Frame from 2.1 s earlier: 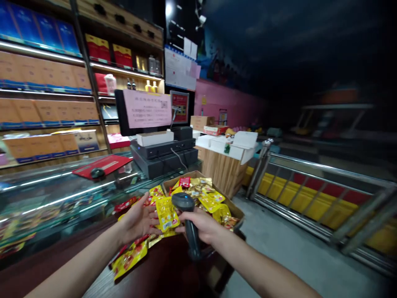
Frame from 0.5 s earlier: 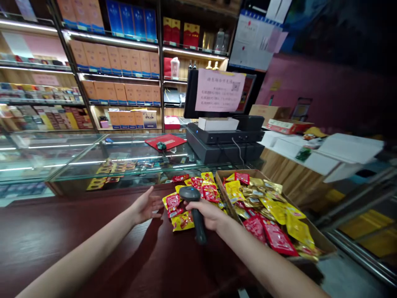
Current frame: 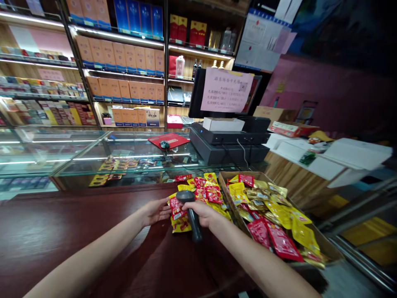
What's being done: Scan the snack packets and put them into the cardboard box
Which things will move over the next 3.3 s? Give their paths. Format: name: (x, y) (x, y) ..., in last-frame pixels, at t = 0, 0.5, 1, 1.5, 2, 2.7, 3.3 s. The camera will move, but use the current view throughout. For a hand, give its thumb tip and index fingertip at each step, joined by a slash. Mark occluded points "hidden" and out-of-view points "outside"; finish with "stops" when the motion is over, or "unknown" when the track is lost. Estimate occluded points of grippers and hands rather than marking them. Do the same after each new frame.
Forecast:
black handheld barcode scanner: (191, 213) (199, 217) (195, 231) (200, 222) (250, 207) (279, 202) (216, 233)
red snack packet: (177, 208) (178, 200) (179, 193) (180, 198) (235, 194) hidden hidden
right hand: (183, 209)/(182, 207) (188, 215)/(188, 209) (183, 225)/(183, 222) (191, 220)/(191, 214) (242, 200)/(242, 193) (269, 194)/(271, 191) (208, 225)/(207, 221)

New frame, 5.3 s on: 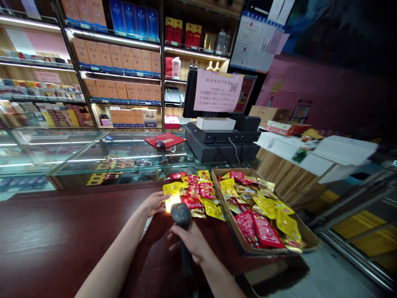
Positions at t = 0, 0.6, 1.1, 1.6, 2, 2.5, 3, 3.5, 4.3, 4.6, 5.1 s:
black handheld barcode scanner: (184, 232) (239, 220) (285, 220) (212, 205) (182, 204) (187, 211) (187, 216) (185, 218) (250, 218) (299, 238) (256, 219)
yellow snack packet: (172, 199) (217, 201) (239, 197) stops
yellow snack packet: hidden (173, 195) (173, 195) (173, 195) (168, 195) (170, 207) (174, 196) (175, 193) (223, 205) (256, 220) (254, 224)
left hand: (172, 196)/(173, 195) (207, 177)/(219, 190) (228, 167)/(233, 179) (170, 166)/(176, 174) (171, 185)/(171, 186) (172, 205)/(171, 202) (174, 199)/(172, 192) (175, 200)/(174, 193) (216, 183)/(226, 190) (245, 189)/(253, 197) (200, 177)/(208, 182)
right hand: (171, 226)/(175, 227) (229, 214)/(228, 206) (276, 211)/(272, 206) (204, 200)/(203, 195) (176, 199)/(176, 197) (179, 206)/(179, 203) (175, 208)/(177, 213) (174, 209)/(176, 213) (238, 212)/(236, 201) (284, 225)/(281, 219) (246, 212)/(243, 205)

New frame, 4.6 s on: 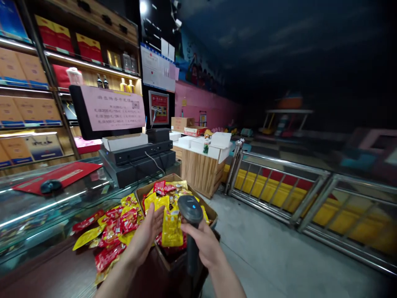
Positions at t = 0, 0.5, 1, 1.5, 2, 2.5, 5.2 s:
black handheld barcode scanner: (192, 229) (160, 234) (102, 237) (103, 235) (85, 272) outside (82, 238)
yellow snack packet: (172, 227) (173, 232) (174, 237) stops
yellow snack packet: (87, 238) (87, 238) (87, 238) (92, 240) (67, 266) (58, 267) (166, 223)
left hand: (151, 204)/(166, 205) (100, 216)/(119, 213) (56, 228)/(74, 225) (95, 237)/(91, 230) (73, 265)/(70, 258) (66, 267)/(69, 252) (83, 227)/(87, 222)
right hand: (180, 225)/(181, 218) (149, 234)/(150, 224) (88, 235)/(93, 230) (93, 231)/(97, 229) (63, 276)/(72, 264) outside (80, 223)/(82, 222)

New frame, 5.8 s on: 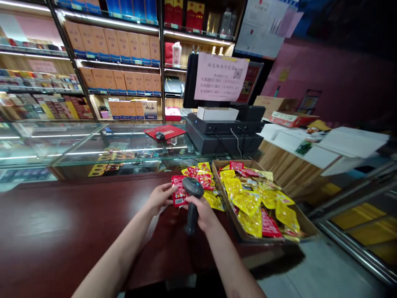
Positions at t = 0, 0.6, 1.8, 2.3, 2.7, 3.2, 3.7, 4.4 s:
black handheld barcode scanner: (192, 202) (180, 241) (292, 194) (257, 193) (189, 201) (184, 200) (181, 205) (176, 202)
red snack packet: (179, 191) (174, 186) (253, 179) (253, 187) (253, 192) stops
gold snack packet: (167, 194) (167, 194) (167, 194) (167, 194) (167, 194) (174, 194) (172, 180) (169, 172)
left hand: (179, 188)/(179, 184) (176, 187)/(174, 186) (243, 154)/(256, 171) (206, 152)/(211, 165) (170, 177)/(170, 182) (176, 190)/(175, 189) (171, 176)/(169, 175) (168, 171)/(167, 169)
right hand: (186, 197)/(185, 190) (167, 232)/(169, 235) (277, 183)/(281, 182) (245, 185)/(247, 183) (182, 194)/(182, 193) (178, 193)/(177, 190) (172, 201)/(174, 202) (169, 200)/(169, 203)

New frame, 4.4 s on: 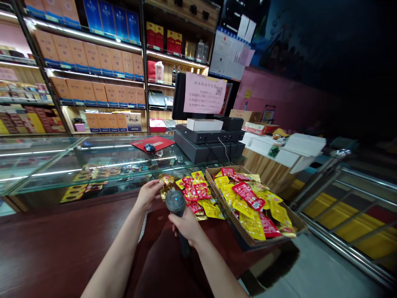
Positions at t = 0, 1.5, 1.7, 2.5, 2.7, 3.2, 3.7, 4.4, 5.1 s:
black handheld barcode scanner: (179, 218) (293, 183) (268, 186) (205, 195) (202, 194) (196, 194) (192, 201) (196, 189) (197, 188)
gold snack packet: (167, 185) (277, 185) hidden hidden hidden hidden hidden hidden hidden
red snack packet: hidden hidden hidden (190, 191) (190, 191) (178, 187) (177, 190) (181, 201) (181, 193)
left hand: (165, 183)/(163, 182) (245, 155)/(245, 166) (219, 158)/(222, 167) (178, 175)/(185, 180) (180, 179)/(187, 183) (180, 181)/(179, 179) (179, 184)/(178, 183) (182, 191)/(184, 191) (181, 178)/(177, 184)
right hand: (170, 217)/(171, 220) (283, 176)/(286, 175) unknown

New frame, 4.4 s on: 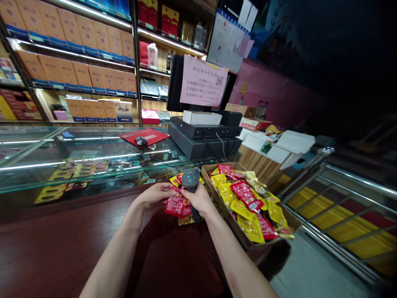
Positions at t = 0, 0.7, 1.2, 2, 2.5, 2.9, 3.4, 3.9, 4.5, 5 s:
black handheld barcode scanner: (192, 190) (194, 189) (182, 207) (192, 199) (218, 195) (290, 183) (258, 198) (208, 221) (203, 226) (202, 213)
red snack packet: (176, 203) (175, 194) (170, 186) (172, 197) (194, 194) (250, 181) (254, 187) stops
red snack packet: (185, 212) (185, 212) (185, 212) (185, 212) (185, 212) (185, 212) (185, 212) (185, 212) (180, 214) (172, 192)
left hand: (177, 193)/(179, 192) (176, 178)/(171, 184) (167, 176)/(165, 186) (172, 179)/(171, 187) (180, 170)/(196, 181) (245, 149)/(244, 165) (200, 162)/(203, 175) (183, 192)/(183, 194) (183, 215)/(178, 196) (173, 195)/(174, 187)
right hand: (180, 189)/(183, 184) (183, 188)/(188, 180) (171, 205)/(173, 204) (182, 193)/(181, 186) (208, 182)/(207, 185) (278, 169)/(278, 172) (249, 188)/(246, 185) (200, 211)/(199, 207) (196, 213)/(195, 207) (190, 205)/(189, 202)

